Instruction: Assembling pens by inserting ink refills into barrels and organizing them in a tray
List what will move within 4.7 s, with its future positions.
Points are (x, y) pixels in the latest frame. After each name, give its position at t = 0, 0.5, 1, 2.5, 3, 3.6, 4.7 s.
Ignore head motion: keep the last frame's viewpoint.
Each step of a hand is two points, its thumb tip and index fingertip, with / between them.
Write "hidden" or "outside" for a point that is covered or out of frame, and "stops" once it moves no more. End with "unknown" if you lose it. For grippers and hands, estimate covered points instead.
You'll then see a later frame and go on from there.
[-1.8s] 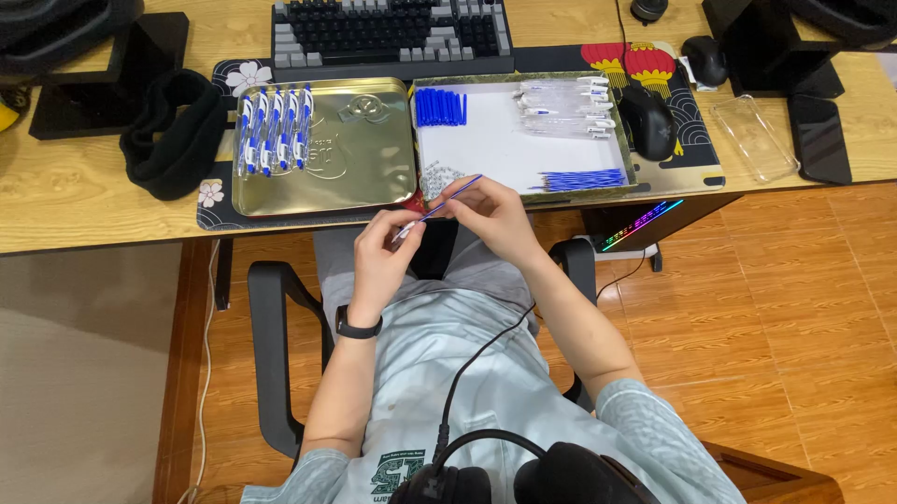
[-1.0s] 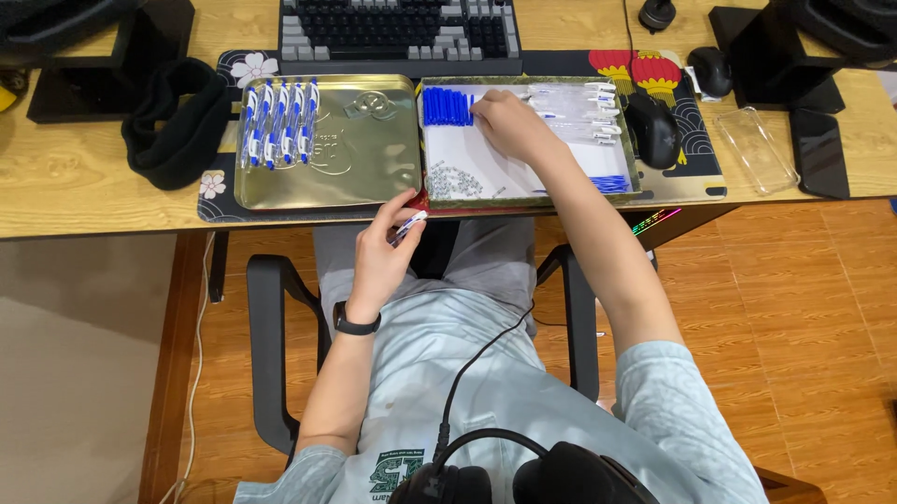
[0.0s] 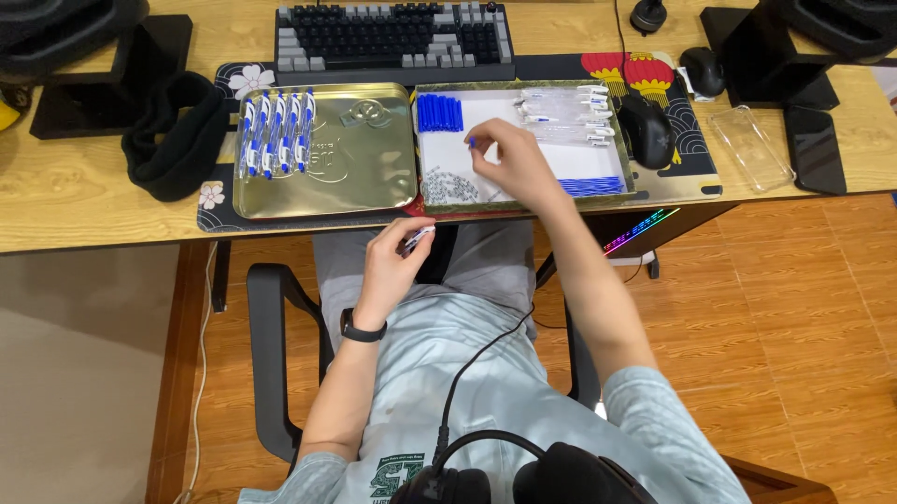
blue pen plunger: (472, 143) (449, 237) (461, 232) (447, 237) (444, 242) hidden (462, 232)
left hand: (433, 237)/(436, 222) (441, 242)/(445, 230) (447, 244)/(448, 233) (443, 243)/(439, 224) (449, 249)/(441, 218) (447, 249)/(443, 221) (434, 242)/(439, 233)
right hand: (475, 152)/(467, 142) (454, 234)/(456, 219) (469, 230)/(472, 216) (453, 239)/(456, 229) (450, 247)/(451, 237) (460, 235)/(461, 228) (470, 230)/(449, 227)

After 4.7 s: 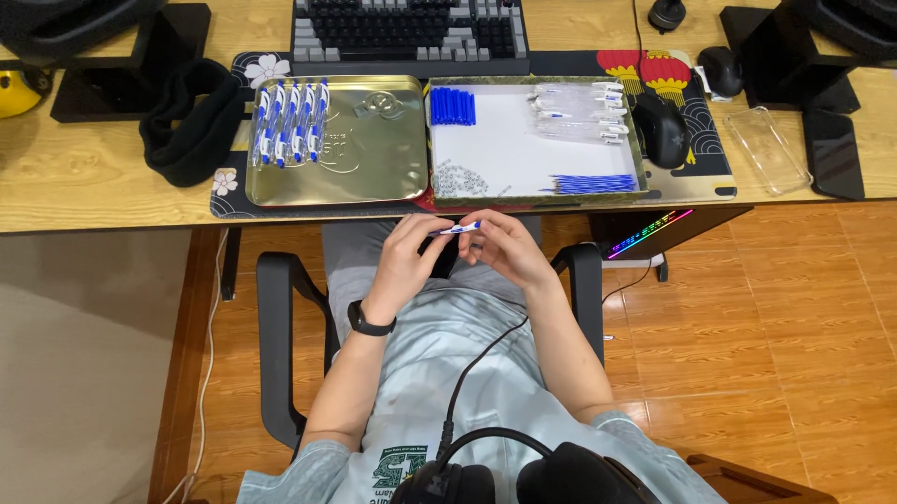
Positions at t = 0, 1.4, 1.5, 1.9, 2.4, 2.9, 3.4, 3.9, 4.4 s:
clear pen barrel with white and blue clip: (443, 232) (416, 220) (403, 225) (362, 168) (365, 146) (343, 125) (325, 122) (329, 123) (334, 125)
blue pen plunger: (475, 225) (421, 201) (401, 195) (324, 181) hidden hidden hidden hidden hidden
left hand: (447, 235)/(453, 225) (424, 224)/(424, 211) (410, 217)/(411, 209) (354, 174)/(349, 165) (351, 164)/(357, 159) (344, 144)/(349, 144) (342, 132)/(334, 140) (352, 140)/(349, 141) (462, 243)/(469, 232)
right hand: (483, 224)/(462, 220) (502, 210)/(485, 207) (503, 210)/(486, 207) (501, 209)/(484, 208) (508, 202)/(494, 200) (512, 200)/(496, 201) (514, 200)/(499, 200) (534, 192)/(518, 192) (568, 115)/(561, 119)

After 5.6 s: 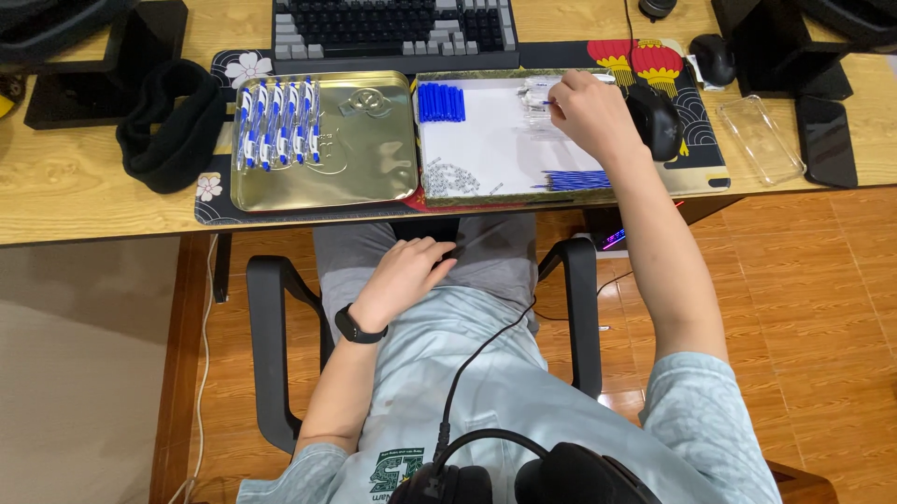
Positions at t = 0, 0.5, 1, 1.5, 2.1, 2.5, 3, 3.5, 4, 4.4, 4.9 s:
clear pen barrel with white and blue clip: (549, 98) (473, 200) (432, 234) (476, 276) (469, 259) (431, 224) (429, 223) (430, 223) (433, 230) stops
small metal spring: hidden hidden hidden hidden (463, 146) (476, 159) (463, 200) (457, 204) hidden hidden hidden
left hand: (452, 264)/(453, 247) (437, 235)/(432, 207) (442, 236)/(439, 226) (476, 279)/(479, 272) (473, 265)/(479, 252) (439, 229)/(436, 212) (434, 227)/(431, 212) (432, 227)/(433, 213) (440, 231)/(440, 217) stops
right hand: (559, 102)/(564, 103) (469, 207)/(458, 197) (463, 151)/(456, 148) (443, 157)/(439, 154) (468, 153)/(476, 150) (483, 159)/(472, 151) (470, 202)/(462, 195) (461, 203)/(455, 197) (463, 210)/(456, 205) (526, 172)/(523, 168) (574, 182)/(571, 173)

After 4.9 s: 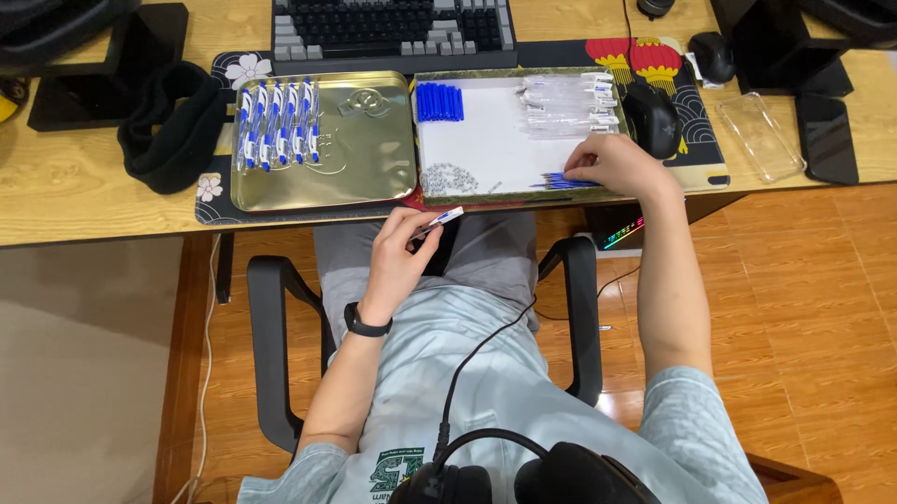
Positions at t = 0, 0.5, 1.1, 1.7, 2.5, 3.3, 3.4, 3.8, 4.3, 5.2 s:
blue ink refill: hidden hidden (577, 159) (536, 145) (514, 172) (482, 188) (482, 186) (476, 179) hidden hidden
right hand: (571, 180)/(569, 172) (572, 178)/(570, 168) (573, 161)/(573, 156) (539, 153)/(525, 149) (490, 184)/(480, 181) (462, 200)/(454, 192) (461, 200)/(454, 192) (457, 199)/(504, 141) (477, 151)/(468, 148) (467, 126)/(460, 112)

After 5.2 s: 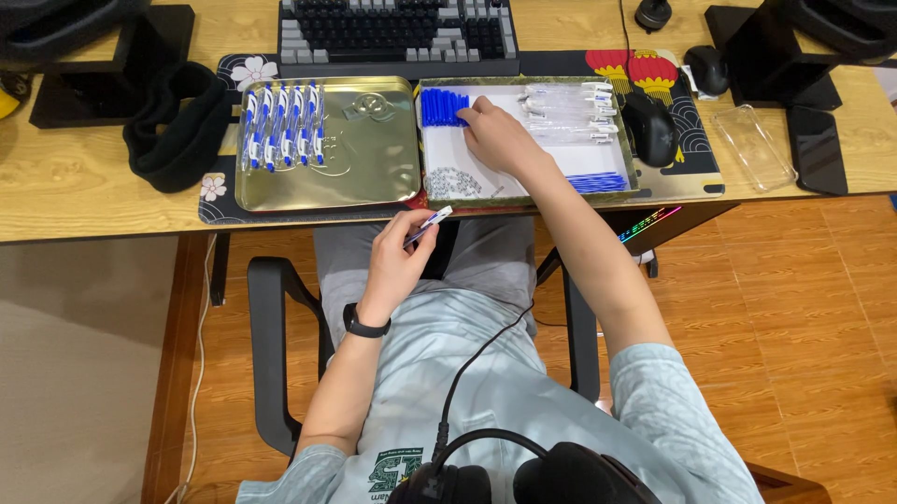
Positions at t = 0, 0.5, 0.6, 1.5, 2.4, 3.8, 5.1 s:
blue pen plunger: (465, 109) (472, 114) (473, 116) (487, 128) (456, 214) (454, 225) (462, 218)
right hand: (470, 131)/(463, 118) (477, 110)/(471, 119) (482, 111)/(478, 126) (482, 134)/(483, 119) (463, 208)/(465, 192) (467, 220)/(466, 212) (470, 218)/(469, 213)

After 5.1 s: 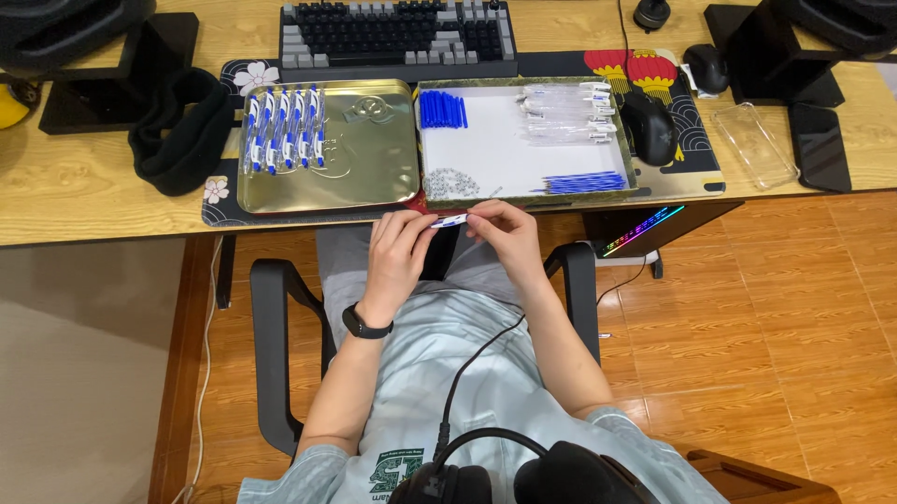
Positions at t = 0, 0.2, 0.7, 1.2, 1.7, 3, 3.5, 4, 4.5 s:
clear pen barrel with white and blue clip: (436, 225) (444, 229) (444, 228) (442, 227) (443, 229) (340, 120) (323, 104) (320, 119) (320, 119)
left hand: (432, 228)/(435, 218) (437, 233)/(443, 222) (442, 233)/(445, 222) (439, 233)/(444, 221) (440, 233)/(443, 223) (339, 131)/(345, 130) (326, 112)/(327, 105) (426, 211)/(434, 198) (476, 259)/(485, 254)
right hand: (471, 218)/(471, 213) (482, 214)/(461, 212) (481, 213)/(460, 218) (494, 204)/(454, 206) (487, 208)/(455, 215) (522, 197)/(504, 196) (538, 194)/(519, 190) (542, 145)/(539, 139) (544, 146)/(545, 138)

